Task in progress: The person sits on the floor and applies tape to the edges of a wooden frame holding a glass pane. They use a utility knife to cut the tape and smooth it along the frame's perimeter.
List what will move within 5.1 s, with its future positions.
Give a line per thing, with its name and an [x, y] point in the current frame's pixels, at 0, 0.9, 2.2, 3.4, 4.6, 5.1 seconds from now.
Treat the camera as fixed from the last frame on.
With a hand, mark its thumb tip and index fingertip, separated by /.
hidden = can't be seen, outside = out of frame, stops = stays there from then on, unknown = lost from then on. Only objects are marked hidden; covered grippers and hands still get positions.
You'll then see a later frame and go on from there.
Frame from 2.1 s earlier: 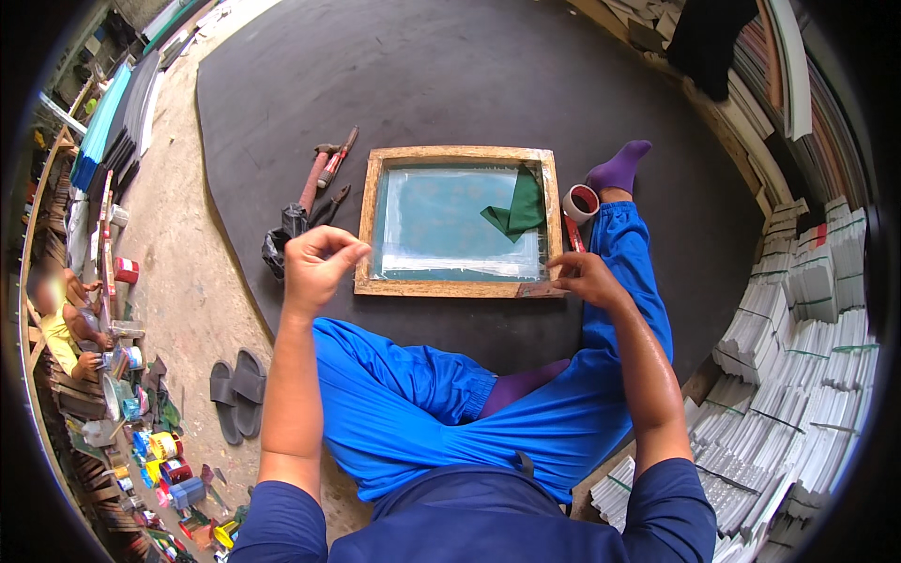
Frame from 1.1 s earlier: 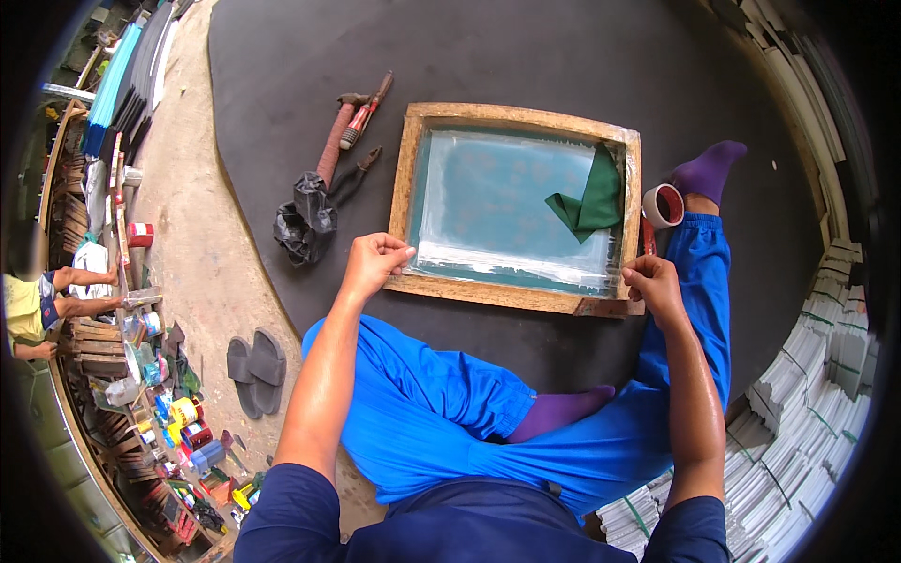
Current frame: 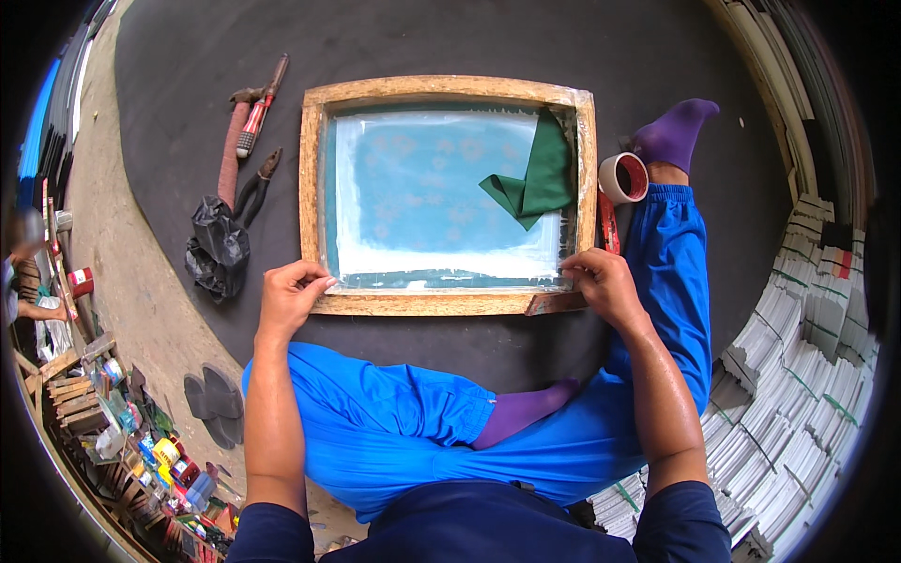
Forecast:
left hand: [329, 279]/[325, 278] [335, 289]/[335, 281] [336, 291]/[335, 281] [340, 304]/[331, 269] [359, 290]/[354, 267] [502, 287]/[505, 263]
right hand: [573, 273]/[568, 266] [568, 285]/[563, 278] [567, 284]/[557, 285] [558, 299]/[564, 272] [549, 282]/[552, 261] [593, 222]/[608, 219]

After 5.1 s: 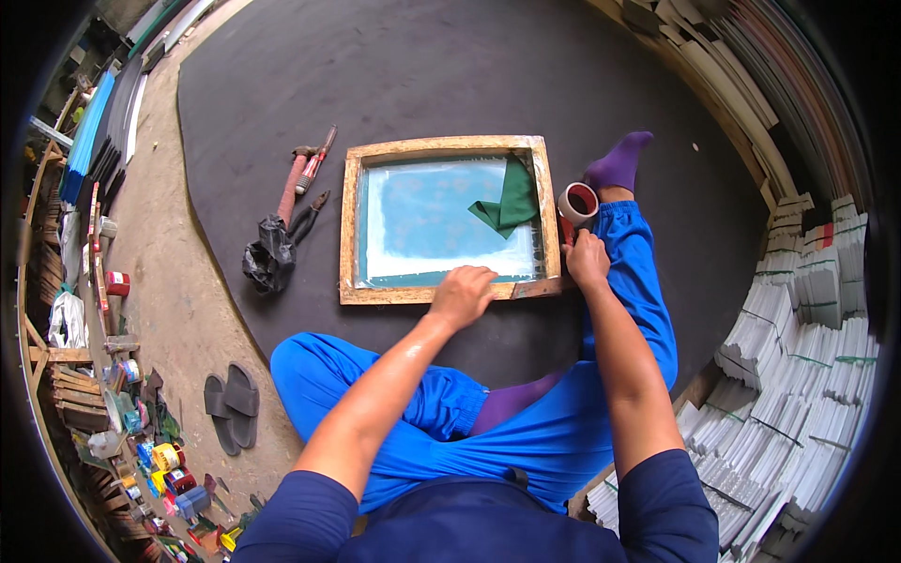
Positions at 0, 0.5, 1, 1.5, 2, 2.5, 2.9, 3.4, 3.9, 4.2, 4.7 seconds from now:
red utility knife: [569, 232] [576, 240] [541, 276] [530, 273] [520, 274] [520, 280] [520, 284] [585, 245] [572, 235] [570, 233] [575, 250]
left hand: [492, 296]/[493, 275] [504, 285]/[506, 281] [507, 287]/[511, 281] [509, 288]/[513, 283] [509, 289]/[514, 284] [508, 288]/[514, 283] [509, 289]/[513, 284] [504, 291]/[510, 284] [504, 311]/[501, 283] [505, 317]/[502, 279] [464, 313]/[457, 270]
right hand: [567, 246]/[580, 243] [585, 257]/[593, 247] [557, 290]/[559, 282] [533, 276]/[544, 279] [537, 273]/[540, 269] [529, 272]/[533, 265] [534, 283]/[542, 277] [591, 254]/[598, 252] [574, 244]/[580, 241] [568, 243]/[577, 235] [493, 305]/[490, 270]

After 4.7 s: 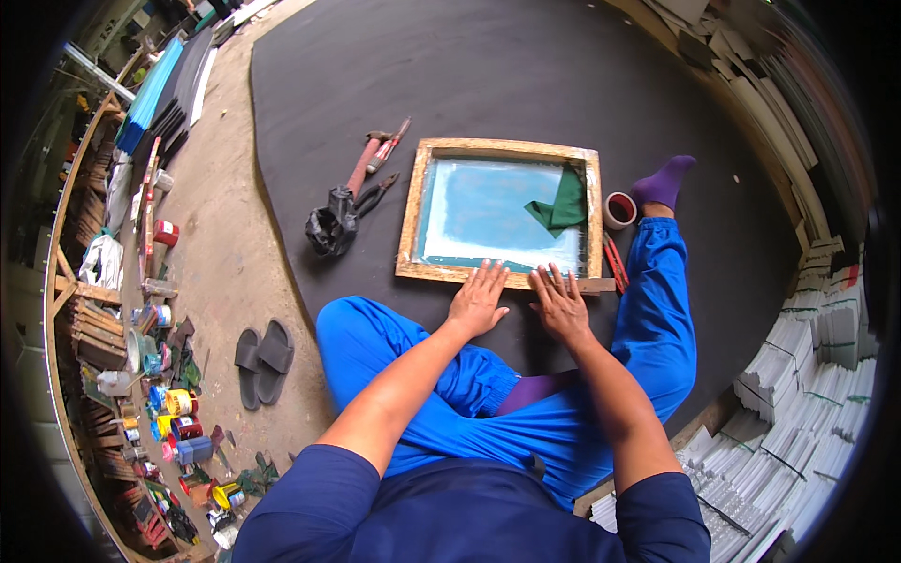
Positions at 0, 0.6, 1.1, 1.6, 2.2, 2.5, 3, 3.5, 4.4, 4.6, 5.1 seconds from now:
left hand: [504, 310]/[504, 268] [420, 272]/[423, 265] [414, 275]/[411, 274] [484, 292]/[484, 255] [531, 303]/[528, 265] [556, 301]/[564, 274] [547, 312]/[558, 284] [530, 321]/[535, 282] [449, 302]/[420, 259] unknown
right hand: [533, 306]/[535, 272] [536, 306]/[537, 271] [542, 309]/[540, 273] [493, 308]/[500, 267] [569, 304]/[576, 262] [573, 296]/[572, 276] [583, 305]/[582, 278] [559, 309]/[553, 279] [543, 309]/[541, 274] [545, 311]/[542, 275] [568, 287]/[588, 277]

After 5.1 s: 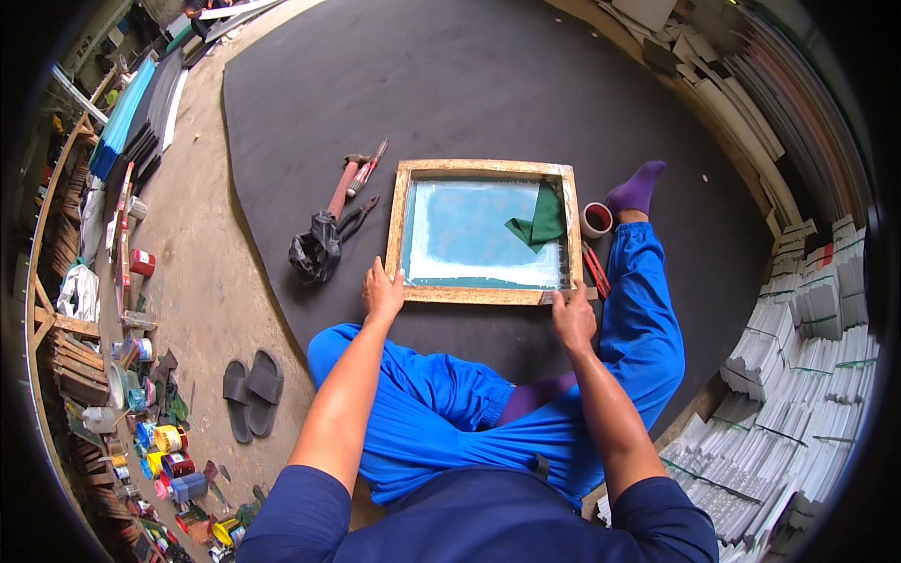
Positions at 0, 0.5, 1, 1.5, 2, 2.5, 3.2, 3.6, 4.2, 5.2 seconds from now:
wooden frame with blue pane: [484, 232] [480, 232] [482, 214] [471, 198] [470, 198] [475, 216] stops
roll of clear tape: [597, 220] [597, 220] [597, 220] [597, 220] [597, 220] [597, 220] [597, 220] [597, 220] [598, 220] [553, 300]
left hand: [403, 272]/[378, 257] [397, 276]/[382, 277] [435, 295]/[412, 297] [465, 292]/[442, 298] [435, 274]/[432, 248] [470, 307]/[457, 283] [470, 303]/[446, 265] [439, 291]/[401, 263] [465, 306]/[445, 271] [514, 265]/[532, 278]
right hand: [555, 297]/[572, 286] [563, 288]/[574, 282] [579, 203]/[589, 202] [553, 181]/[572, 165] [519, 246]/[528, 244] [535, 279]/[535, 286] [515, 299]/[538, 295] [518, 297]/[539, 293] [576, 235]/[591, 224] [586, 301]/[575, 299]

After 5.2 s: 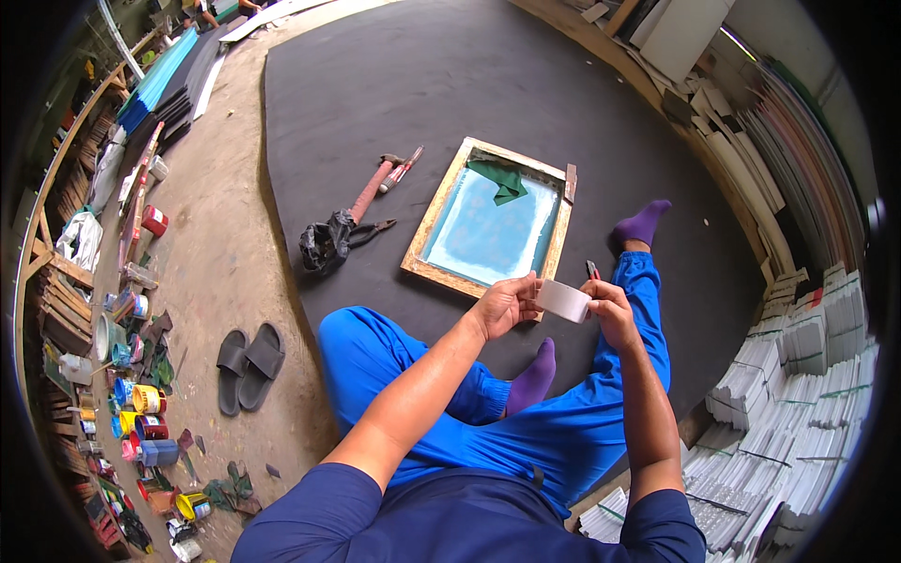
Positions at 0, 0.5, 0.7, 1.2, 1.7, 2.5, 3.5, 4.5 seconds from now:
roll of clear tape: [563, 300] [550, 327] [556, 332] [555, 343] [555, 350] stops
red utility knife: [593, 272] [593, 272] [593, 272] [593, 272] [593, 272] [593, 272] [546, 350] [529, 355]
left hand: [528, 270]/[543, 284] [522, 311]/[520, 316] [519, 320]/[516, 324] [510, 335]/[509, 339] [506, 343]/[506, 347] [512, 344]/[512, 345] stops
right hand: [592, 305]/[581, 304] [560, 324]/[566, 329] [562, 332]/[571, 336] [553, 346]/[568, 348] [549, 348]/[565, 347] [566, 335]/[575, 327] [548, 368]/[552, 345] [528, 372]/[529, 350]

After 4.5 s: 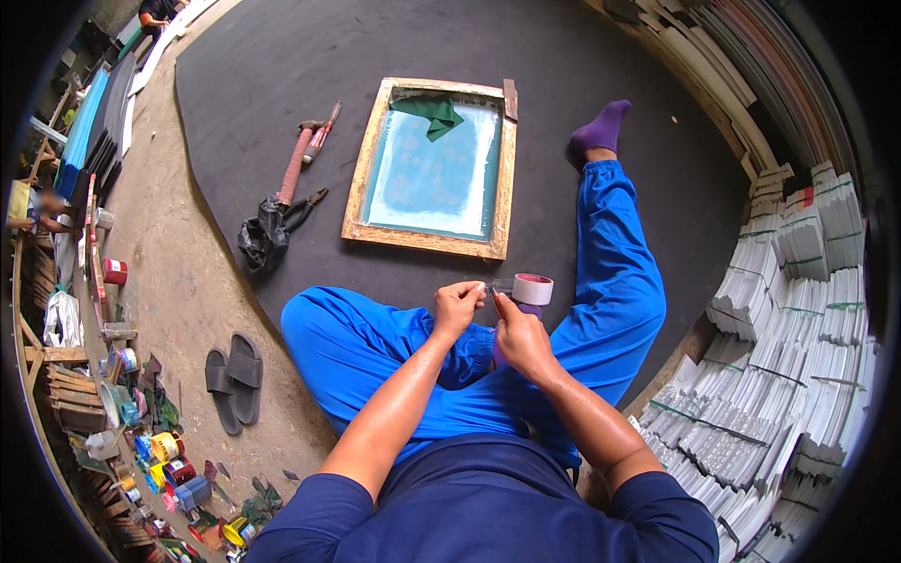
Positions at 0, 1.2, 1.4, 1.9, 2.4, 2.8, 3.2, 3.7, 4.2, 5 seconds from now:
red utility knife: [498, 301] [505, 239] [500, 237] [506, 231] [499, 225] [496, 225] [496, 226] [495, 231] [507, 223] [503, 238]
short piece of clear tape: [491, 289] [495, 259] [494, 258] [492, 257] [492, 250] stops
left hand: [480, 283]/[482, 282] [499, 268]/[500, 264] [497, 265]/[496, 262] [488, 260]/[487, 263] [485, 253]/[480, 259] [485, 253]/[479, 258] [486, 252]/[479, 258] [484, 253]/[476, 260] [489, 253]/[475, 262] [502, 270]/[485, 247]
right hand: [503, 318]/[500, 293] [503, 260]/[510, 257] [501, 259]/[506, 254] [500, 251]/[509, 249] [496, 244]/[504, 238] [495, 243]/[503, 237] [495, 243]/[502, 237] [494, 244]/[505, 238] [492, 241]/[519, 221] [522, 255]/[509, 240]

